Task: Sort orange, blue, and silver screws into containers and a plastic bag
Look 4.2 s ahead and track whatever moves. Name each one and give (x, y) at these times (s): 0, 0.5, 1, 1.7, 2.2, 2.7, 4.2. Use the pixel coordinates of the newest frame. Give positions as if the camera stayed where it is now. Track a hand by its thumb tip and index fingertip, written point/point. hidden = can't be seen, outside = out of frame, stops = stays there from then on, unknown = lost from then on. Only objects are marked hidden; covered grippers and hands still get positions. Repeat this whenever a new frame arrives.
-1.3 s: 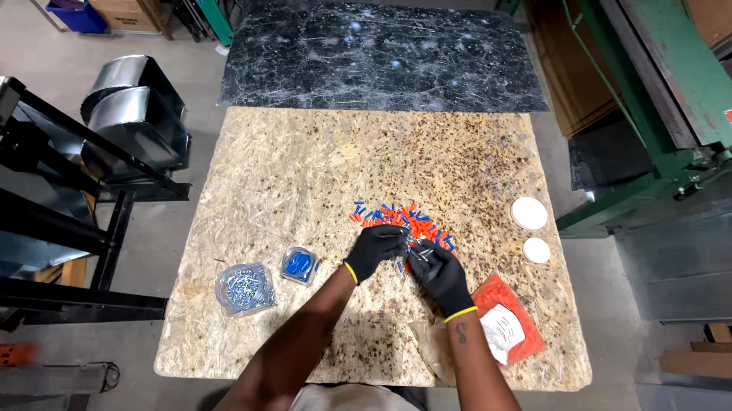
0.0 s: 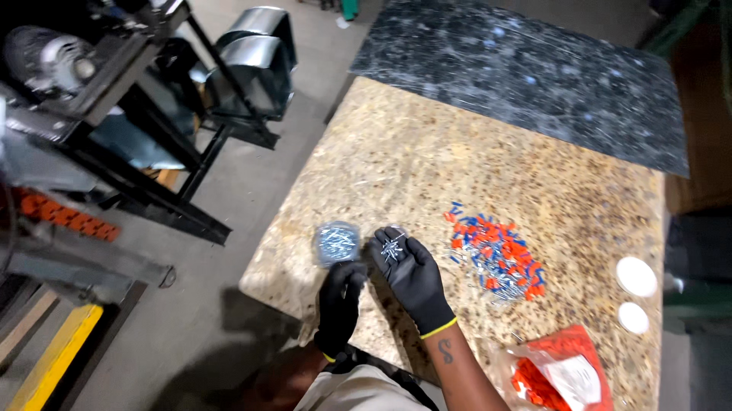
left hand: (359, 274)/(366, 270) (309, 248)/(314, 234) (395, 275)/(397, 268) (441, 257)/(451, 244) (434, 256)/(437, 251) (418, 278)/(428, 275) (418, 296)/(428, 281)
right hand: (406, 241)/(391, 230) (372, 218)/(350, 224) (425, 266)/(415, 263) (458, 281)/(469, 265) (456, 272)/(452, 267) (448, 297)/(443, 289) (448, 294)/(448, 289)

